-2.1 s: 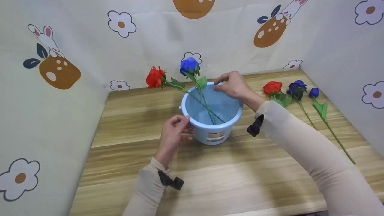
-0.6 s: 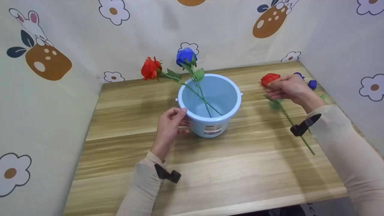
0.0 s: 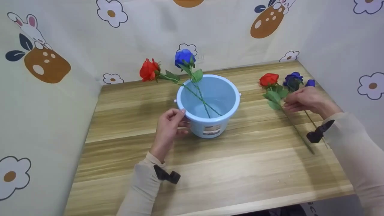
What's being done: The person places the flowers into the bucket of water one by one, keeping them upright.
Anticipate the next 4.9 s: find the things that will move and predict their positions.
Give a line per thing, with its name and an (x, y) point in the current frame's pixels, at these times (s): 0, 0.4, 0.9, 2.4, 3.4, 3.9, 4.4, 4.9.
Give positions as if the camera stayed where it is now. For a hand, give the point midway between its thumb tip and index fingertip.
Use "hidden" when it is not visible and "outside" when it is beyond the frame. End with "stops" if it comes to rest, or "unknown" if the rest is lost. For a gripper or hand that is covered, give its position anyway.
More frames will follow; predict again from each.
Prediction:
red rose with leafy green stem: (277, 102) (277, 102) (276, 102) (275, 101) (270, 97) (269, 95) (269, 92) (268, 86)
right hand: (280, 103) (281, 110) (277, 114) (272, 108) (266, 104) (264, 103) (263, 100) (261, 92)

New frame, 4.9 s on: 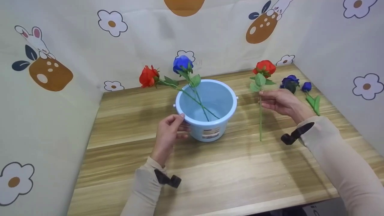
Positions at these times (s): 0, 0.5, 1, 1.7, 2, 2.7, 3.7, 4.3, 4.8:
red rose with leafy green stem: (260, 88) (256, 80) (253, 74) (250, 69) (247, 68) (236, 70) (221, 75) (218, 75) (212, 78)
right hand: (258, 95) (253, 87) (248, 80) (244, 74) (240, 75) (230, 79) (216, 87) (214, 88) (209, 93)

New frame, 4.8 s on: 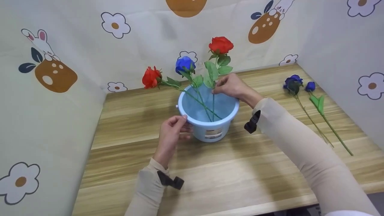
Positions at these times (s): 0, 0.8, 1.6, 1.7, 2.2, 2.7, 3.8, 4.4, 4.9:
right hand: (212, 94) (209, 94) (211, 95) (212, 95) (217, 91) (228, 84) (266, 91) (287, 95) (299, 99)

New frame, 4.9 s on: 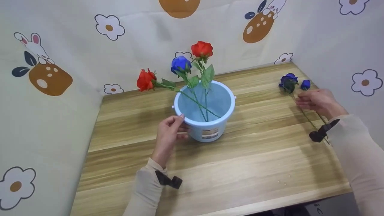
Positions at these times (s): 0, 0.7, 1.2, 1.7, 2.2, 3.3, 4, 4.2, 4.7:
dark blue rose with thin brownish stem: (294, 98) (294, 98) (294, 98) (294, 98) (293, 98) (291, 100) (281, 101) (278, 100) (273, 95)
right hand: (295, 97) (300, 104) (298, 110) (296, 111) (295, 109) (284, 109) (278, 107) (277, 105) (272, 100)

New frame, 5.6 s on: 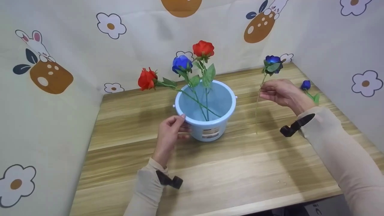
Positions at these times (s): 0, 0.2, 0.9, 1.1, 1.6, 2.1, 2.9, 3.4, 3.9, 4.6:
dark blue rose with thin brownish stem: (263, 82) (260, 78) (254, 72) (253, 70) (252, 63) (249, 60) (234, 69) (228, 73) (223, 73) (218, 76)
right hand: (259, 89) (256, 85) (249, 78) (248, 75) (244, 72) (239, 72) (227, 85) (222, 88) (218, 90) (215, 92)

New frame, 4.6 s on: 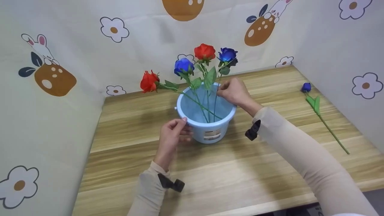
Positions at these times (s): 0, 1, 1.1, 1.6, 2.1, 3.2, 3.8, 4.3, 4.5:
right hand: (216, 94) (220, 90) (223, 88) (241, 88) (262, 92) (300, 99) (314, 103) (320, 111) (321, 114)

